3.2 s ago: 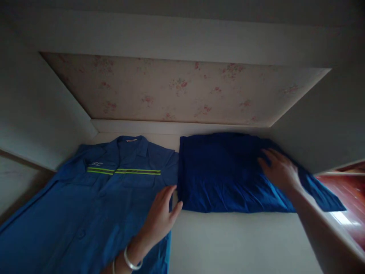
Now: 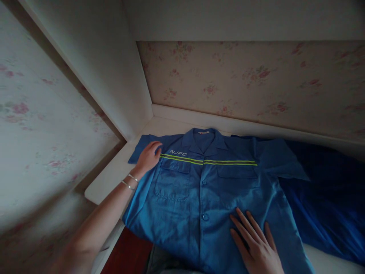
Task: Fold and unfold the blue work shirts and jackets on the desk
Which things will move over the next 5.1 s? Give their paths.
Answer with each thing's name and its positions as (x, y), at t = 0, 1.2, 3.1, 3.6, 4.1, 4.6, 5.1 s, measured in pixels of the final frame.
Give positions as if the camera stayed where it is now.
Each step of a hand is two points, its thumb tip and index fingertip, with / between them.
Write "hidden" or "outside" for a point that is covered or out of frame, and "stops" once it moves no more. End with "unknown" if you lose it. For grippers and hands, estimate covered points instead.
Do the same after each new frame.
light blue short-sleeved work shirt: (204, 198) (203, 197) hidden hidden (193, 226) (193, 200) (198, 199)
left hand: (160, 148)/(161, 144) (144, 141)/(142, 139) unknown

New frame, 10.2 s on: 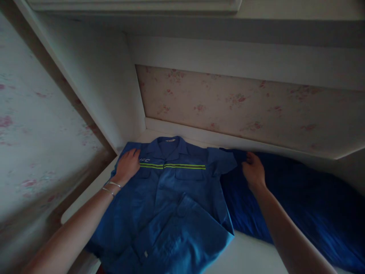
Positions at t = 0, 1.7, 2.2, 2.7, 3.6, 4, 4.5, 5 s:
light blue short-sleeved work shirt: (163, 205) (158, 203) (161, 199) (165, 196) (167, 191) (167, 191) (165, 195) (165, 201)
left hand: (138, 157)/(140, 149) (167, 240)/(173, 240) (130, 157)/(133, 152) (154, 149)/(154, 143) (148, 149)/(149, 146) (141, 149)/(147, 144) (134, 149)/(136, 147) (127, 155)/(132, 151)

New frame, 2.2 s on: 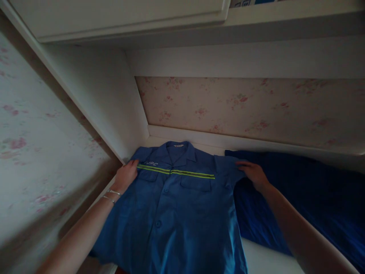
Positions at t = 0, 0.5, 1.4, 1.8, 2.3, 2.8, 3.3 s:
light blue short-sleeved work shirt: (168, 209) (171, 206) (173, 201) (173, 201) (172, 205) (172, 211) (173, 213)
left hand: (135, 167)/(138, 162) (158, 158)/(157, 151) (152, 157)/(153, 154) (145, 158)/(151, 152) (139, 159)/(141, 156) (132, 165)/(136, 160) (130, 156)/(131, 147)
right hand: (239, 168)/(236, 162) (251, 185)/(250, 174) (227, 180)/(223, 172) (220, 180)/(220, 172) (265, 183)/(268, 179) (256, 180)/(257, 181) (217, 170)/(214, 163)

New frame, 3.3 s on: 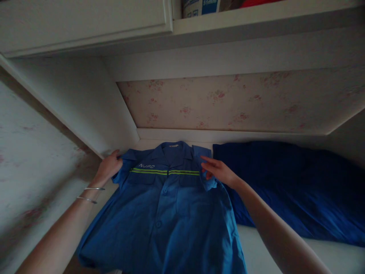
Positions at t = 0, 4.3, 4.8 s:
light blue short-sleeved work shirt: (164, 209) (162, 185) (162, 185)
right hand: (203, 164)/(200, 157) (185, 162)/(185, 156) (244, 158)/(241, 159)

